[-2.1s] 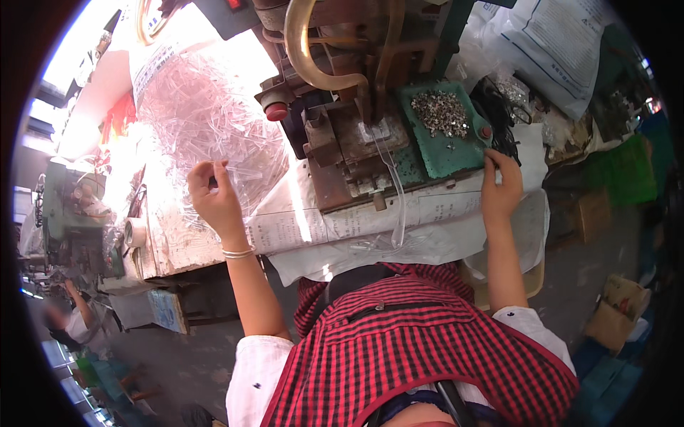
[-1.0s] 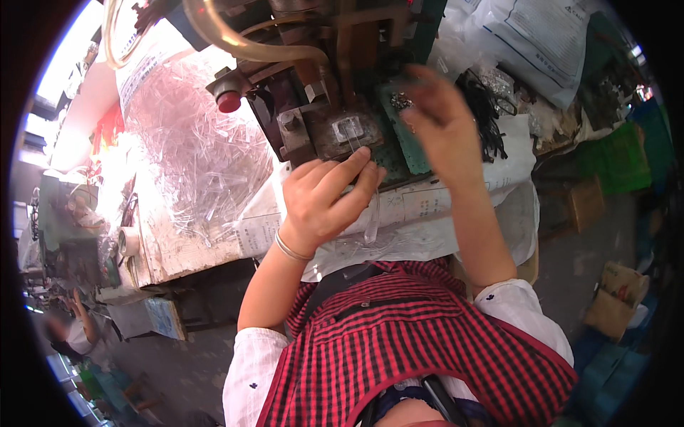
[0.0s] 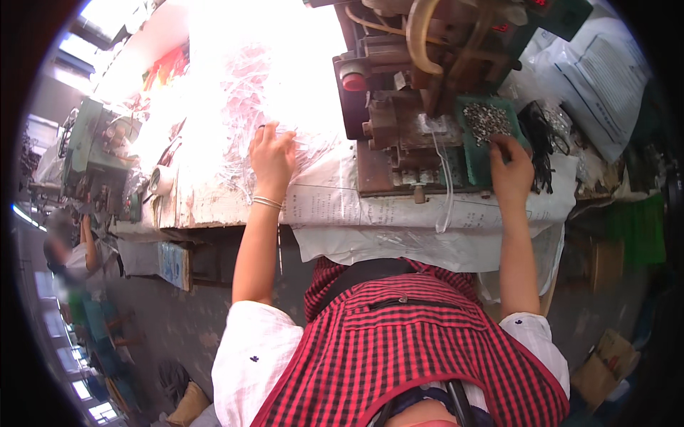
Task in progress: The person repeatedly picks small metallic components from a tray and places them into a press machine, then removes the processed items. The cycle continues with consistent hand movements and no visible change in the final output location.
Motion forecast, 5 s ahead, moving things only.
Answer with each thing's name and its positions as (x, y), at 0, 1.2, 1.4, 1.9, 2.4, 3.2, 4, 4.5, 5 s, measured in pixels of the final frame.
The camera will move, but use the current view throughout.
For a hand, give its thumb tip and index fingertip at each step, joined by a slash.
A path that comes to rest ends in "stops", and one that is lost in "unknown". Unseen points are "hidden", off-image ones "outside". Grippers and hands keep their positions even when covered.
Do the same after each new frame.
clear plastic strip: hidden (315, 139) (425, 180) (445, 189) (450, 186) (450, 186) hidden hidden hidden
clear plastic strip: hidden hidden hidden hidden hidden (295, 125) (428, 187) (438, 190) (438, 190)
left hand: (292, 140)/(293, 131) (325, 131)/(318, 122) (424, 176)/(425, 165) (444, 175)/(448, 169) (274, 137)/(273, 127) (297, 120)/(310, 120) (438, 174)/(440, 166) (440, 181)/(446, 169) (308, 136)/(311, 129)
right hand: (497, 150)/(499, 143) (435, 116)/(451, 87) (443, 136)/(456, 89) (495, 163)/(498, 155) (507, 154)/(507, 147) (477, 137)/(478, 126) (465, 131)/(479, 89) (494, 161)/(501, 155) (490, 149)/(489, 142)

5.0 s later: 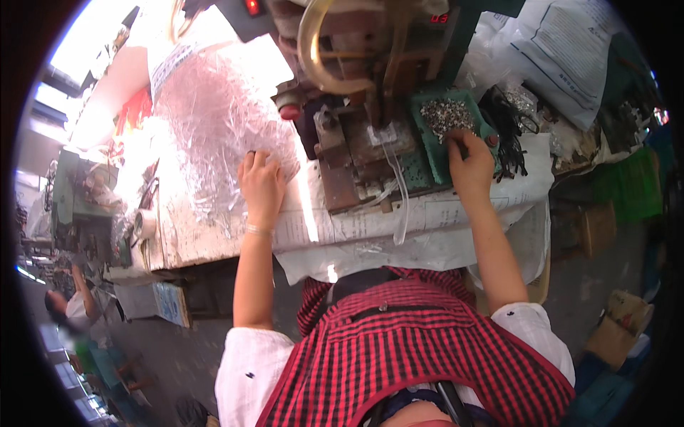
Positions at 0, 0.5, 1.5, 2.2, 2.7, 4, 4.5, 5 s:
clear plastic strip: hidden (284, 174) (394, 195) (406, 190) (406, 190) hidden hidden hidden
clear plastic strip: hidden hidden hidden hidden hidden (390, 195) (397, 192) (404, 189)
left hand: (272, 162)/(274, 155) (280, 175)/(278, 168) (392, 180)/(394, 174) (372, 206)/(375, 193) (278, 159)/(277, 159) (387, 184)/(393, 176) (394, 178)/(403, 169) (241, 160)/(237, 155)
right hand: (453, 142)/(452, 135) (479, 157)/(479, 148) (427, 133)/(433, 89) (452, 145)/(456, 142) (446, 137)/(446, 130) (409, 139)/(419, 93) (458, 154)/(465, 149) (455, 135)/(455, 129)

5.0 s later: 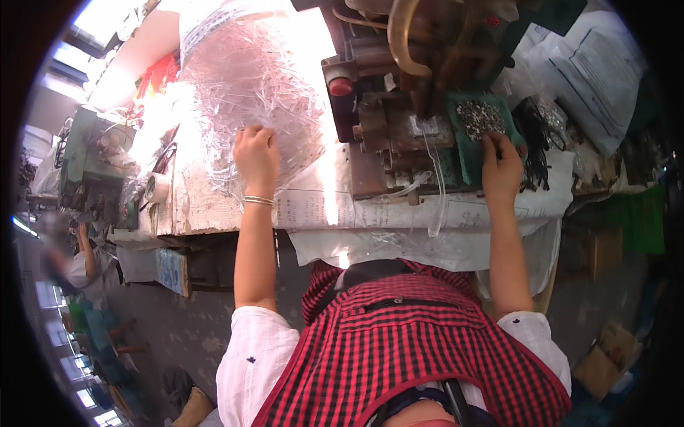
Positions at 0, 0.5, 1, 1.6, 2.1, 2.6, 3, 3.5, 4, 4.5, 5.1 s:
clear plastic strip: hidden hidden (288, 145) (438, 185) (437, 190) (440, 192) (440, 192) (440, 192) hidden hidden hidden
clear plastic strip: hidden hidden hidden hidden hidden hidden hidden hidden (294, 175) (308, 115) (335, 78)
left hand: (269, 133)/(266, 127) (258, 193)/(252, 182) (288, 139)/(285, 140) (438, 174)/(441, 170) (428, 184)/(435, 173) (207, 182)/(207, 172) (291, 146)/(293, 138) (263, 98)/(264, 95) (271, 181)/(284, 160) (303, 109)/(309, 90) (335, 70)/(344, 59)
right hand: (487, 141)/(488, 135) (517, 177)/(518, 170) (435, 118)/(447, 100) (493, 121)/(506, 94) (479, 144)/(482, 140) (484, 162)/(485, 156) (493, 148)/(492, 146) (486, 156)/(487, 149) (493, 159)/(494, 155) (496, 158)/(501, 158) (493, 155)/(495, 151)

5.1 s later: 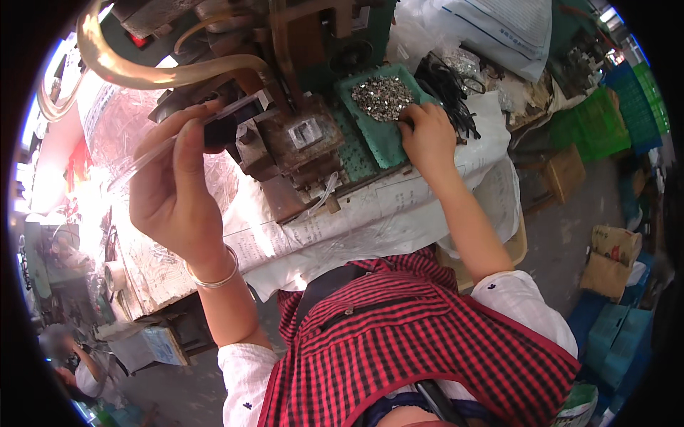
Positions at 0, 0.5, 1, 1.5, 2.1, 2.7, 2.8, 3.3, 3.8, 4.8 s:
clear plastic strip: (187, 132) (205, 185) (175, 136) (337, 191) (339, 187) (341, 184) (341, 184) (341, 184) hidden hidden
clear plastic strip: hidden hidden hidden hidden hidden hidden hidden (205, 187) (269, 210) (368, 181)
small metal stud: hidden (365, 107) (297, 118) hidden hidden hidden hidden hidden hidden hidden
left hand: (183, 125)/(190, 108) (185, 195)/(193, 181) (155, 139)/(160, 123) (344, 188)/(343, 179) (340, 198)/(341, 180) (205, 162)/(202, 161) (204, 159)/(202, 158) (194, 179)/(207, 173) (280, 191)/(265, 197) (209, 240)/(208, 231)
right hand: (406, 125)/(407, 120) (373, 110)/(366, 101) (305, 127)/(318, 84) (418, 133)/(406, 113) (402, 132)/(400, 127) (385, 117)/(385, 109) (399, 123)/(399, 114) (350, 110)/(346, 96) (310, 137)/(319, 83) (415, 124)/(413, 120)

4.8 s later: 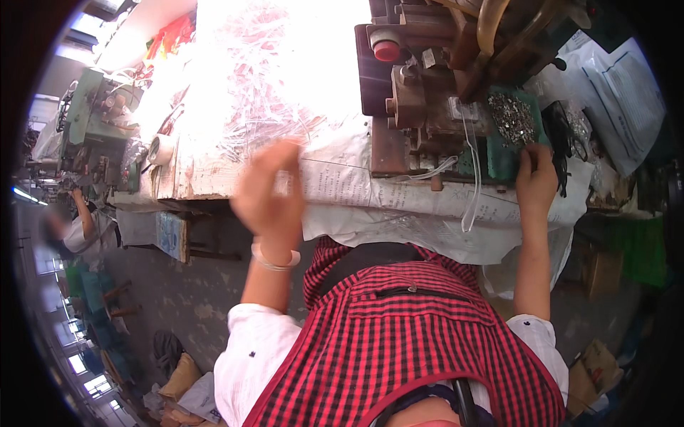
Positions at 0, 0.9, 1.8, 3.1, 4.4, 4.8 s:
clear plastic strip: hidden hidden (442, 168) (473, 171) hidden hidden
left hand: (304, 154)/(311, 144) (273, 147)/(274, 159) (470, 167)/(476, 160) (272, 91)/(275, 84) (473, 155)/(472, 153) (465, 168)/(471, 156)
right hand: (525, 152)/(525, 147) (536, 168)/(537, 157) (517, 113)/(530, 85) (542, 176)/(544, 169) (544, 117)/(555, 104) (508, 146)/(512, 143)

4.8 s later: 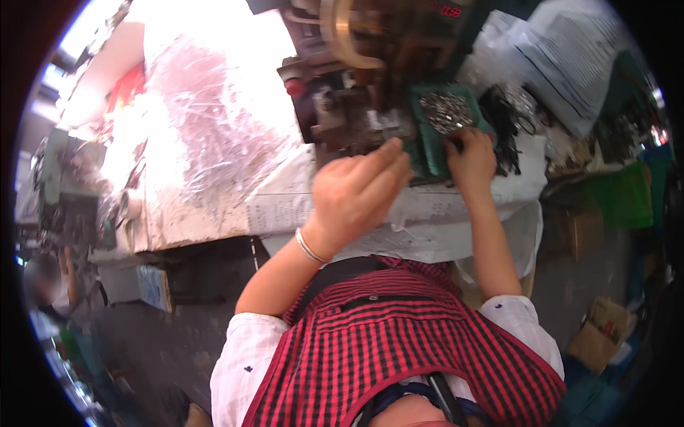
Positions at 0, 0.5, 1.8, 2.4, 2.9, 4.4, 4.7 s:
clear plastic strip: hidden hidden (338, 180) (391, 183) (420, 171) hidden hidden
left hand: (401, 175)/(403, 162) (204, 155)/(205, 142) (366, 178)/(365, 162) (400, 184)/(409, 167) (211, 146)/(206, 137) (386, 182)/(404, 161) (392, 170)/(406, 158)
right hand: (452, 144)/(455, 140) (462, 131)/(461, 122) (397, 123)/(413, 78) (447, 140)/(452, 137) (456, 128)/(456, 118) (434, 131)/(435, 104) (473, 133)/(472, 122)

